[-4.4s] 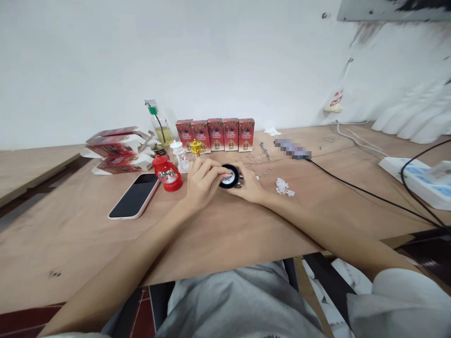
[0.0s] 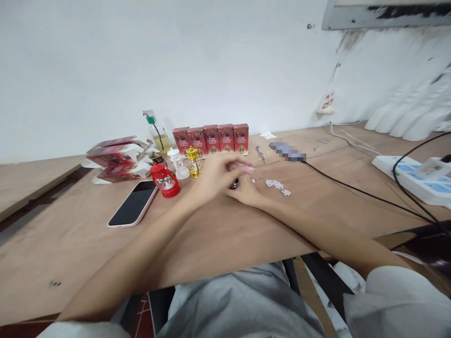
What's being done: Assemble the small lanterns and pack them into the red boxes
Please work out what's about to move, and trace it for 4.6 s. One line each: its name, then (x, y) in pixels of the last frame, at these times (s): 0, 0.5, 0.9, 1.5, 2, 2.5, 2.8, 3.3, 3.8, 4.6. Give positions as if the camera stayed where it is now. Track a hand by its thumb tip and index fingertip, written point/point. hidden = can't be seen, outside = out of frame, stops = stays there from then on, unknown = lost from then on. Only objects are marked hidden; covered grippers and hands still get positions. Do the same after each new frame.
black mini lantern: (233, 182) (227, 176) (226, 177) stops
small white battery cover: (252, 170) (214, 170) (212, 171) (217, 180) (222, 183) stops
left hand: (253, 170)/(253, 169) (214, 171)/(213, 168) (214, 172)/(208, 174) (217, 177)/(217, 178) (223, 188)/(222, 188) (218, 180)/(219, 179) (213, 180)/(219, 179) (218, 181)/(222, 173) (219, 182)/(221, 179) (220, 182)/(222, 180)

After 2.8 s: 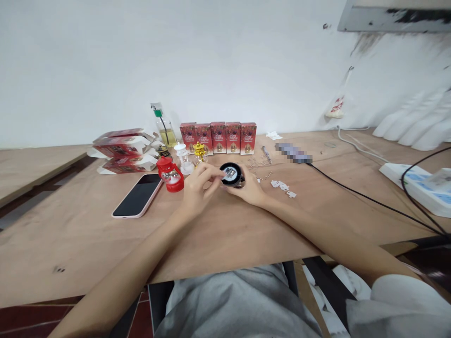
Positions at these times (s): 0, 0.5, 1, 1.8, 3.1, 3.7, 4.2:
black mini lantern: (232, 175) (232, 175) (231, 177) (230, 177) (233, 182) (233, 178) (216, 159)
small white battery cover: (228, 176) (228, 173) (228, 178) (229, 177) (234, 189) hidden hidden
left hand: (220, 176)/(226, 176) (226, 178)/(229, 170) (227, 179)/(228, 176) (227, 179)/(229, 177) (235, 189)/(237, 177) (239, 201)/(244, 185) (223, 180)/(222, 165)
right hand: (224, 187)/(229, 170) (224, 188)/(229, 169) (224, 189)/(227, 171) (226, 190)/(227, 171) (228, 185)/(228, 166) (228, 186)/(235, 161) (248, 173)/(242, 168)

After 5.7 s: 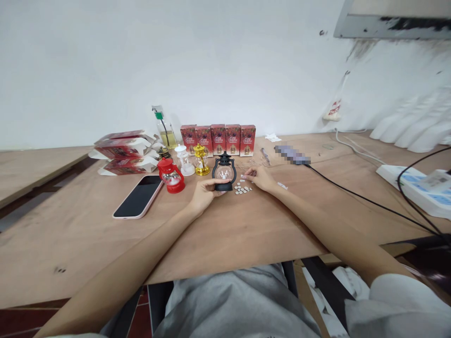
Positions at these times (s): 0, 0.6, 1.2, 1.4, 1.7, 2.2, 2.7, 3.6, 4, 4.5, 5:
tiny plastic pull tab: hidden hidden (258, 182) (258, 182) (259, 183) (259, 182) (259, 182) (251, 181) (231, 179) (230, 178) hidden
left hand: (230, 194)/(230, 180) (230, 194)/(228, 181) (231, 193)/(229, 180) (230, 191)/(227, 178) (230, 191)/(227, 178) (230, 192)/(227, 179) (228, 187)/(225, 176) (228, 186)/(223, 172) (226, 183)/(218, 166) (229, 185)/(222, 168) (229, 185)/(223, 168)
right hand: (242, 176)/(245, 178) (243, 176)/(244, 178) (250, 174)/(252, 174) (255, 181)/(256, 180) (257, 186)/(257, 182) (257, 184)/(259, 181) (257, 186)/(260, 182) (248, 180)/(253, 179) (231, 178)/(233, 180) stops

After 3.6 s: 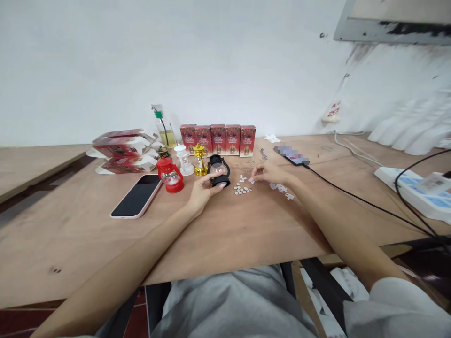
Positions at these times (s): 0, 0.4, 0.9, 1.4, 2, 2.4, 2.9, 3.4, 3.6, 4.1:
tiny plastic pull tab: (251, 181) (230, 180) (229, 178) hidden hidden hidden hidden hidden hidden hidden
left hand: (227, 187)/(223, 172) (225, 184)/(218, 166) (229, 186)/(222, 168) (229, 186)/(222, 168) (229, 187)/(224, 170) (229, 189)/(226, 171) (229, 188)/(226, 171) (227, 182)/(220, 169) (228, 184)/(221, 169) (221, 176)/(213, 169)
right hand: (248, 181)/(252, 180) (230, 179)/(232, 180) (230, 181)/(230, 180) (230, 181)/(230, 182) (229, 182)/(225, 174) (228, 183)/(228, 179) (228, 181)/(231, 180) (235, 167)/(232, 165) (230, 178)/(224, 171) (253, 176)/(253, 166)

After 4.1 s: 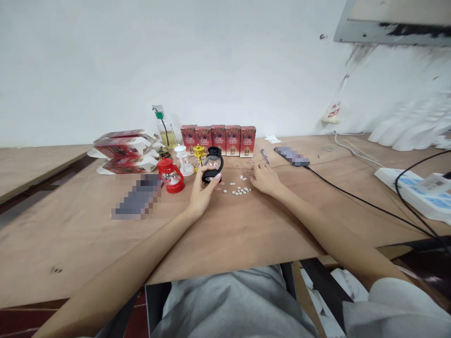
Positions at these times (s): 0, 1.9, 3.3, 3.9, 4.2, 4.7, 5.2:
black mini lantern: (213, 165) (224, 170) (211, 167) (208, 172) (212, 174) stops
left hand: (221, 176)/(214, 170) (224, 182)/(212, 174) (199, 169)/(199, 166) (187, 163)/(194, 169) (196, 169)/(200, 169) stops
right hand: (254, 177)/(253, 167) (260, 166)/(262, 169) (218, 222)/(214, 198) (233, 174)/(234, 172) (231, 178)/(229, 174) stops

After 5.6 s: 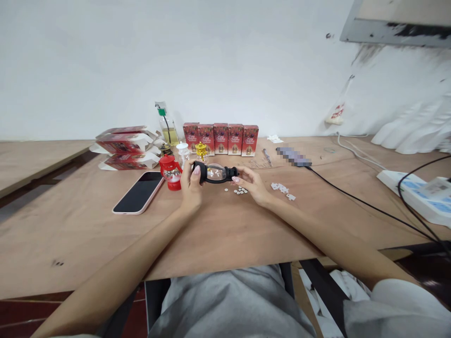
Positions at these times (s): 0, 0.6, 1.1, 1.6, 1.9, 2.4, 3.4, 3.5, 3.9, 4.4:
black mini lantern: (214, 174) (211, 172) (213, 174) (216, 173) (217, 174) (217, 174) (216, 173) (215, 171) (210, 165) (221, 174)
left hand: (198, 166)/(203, 168) (194, 163)/(197, 168) (197, 161)/(198, 168) (210, 164)/(207, 165) (211, 165)/(208, 165) (211, 165)/(208, 166) (211, 165)/(207, 164) (207, 163)/(204, 162) (199, 156)/(199, 157) (215, 166)/(211, 164)
right hand: (232, 179)/(229, 171) (228, 190)/(231, 167) (227, 192)/(233, 168) (228, 189)/(235, 166) (228, 189)/(235, 167) (230, 188)/(234, 166) (232, 187)/(230, 160) (234, 184)/(229, 168) (242, 169)/(238, 167) (235, 181)/(233, 179)

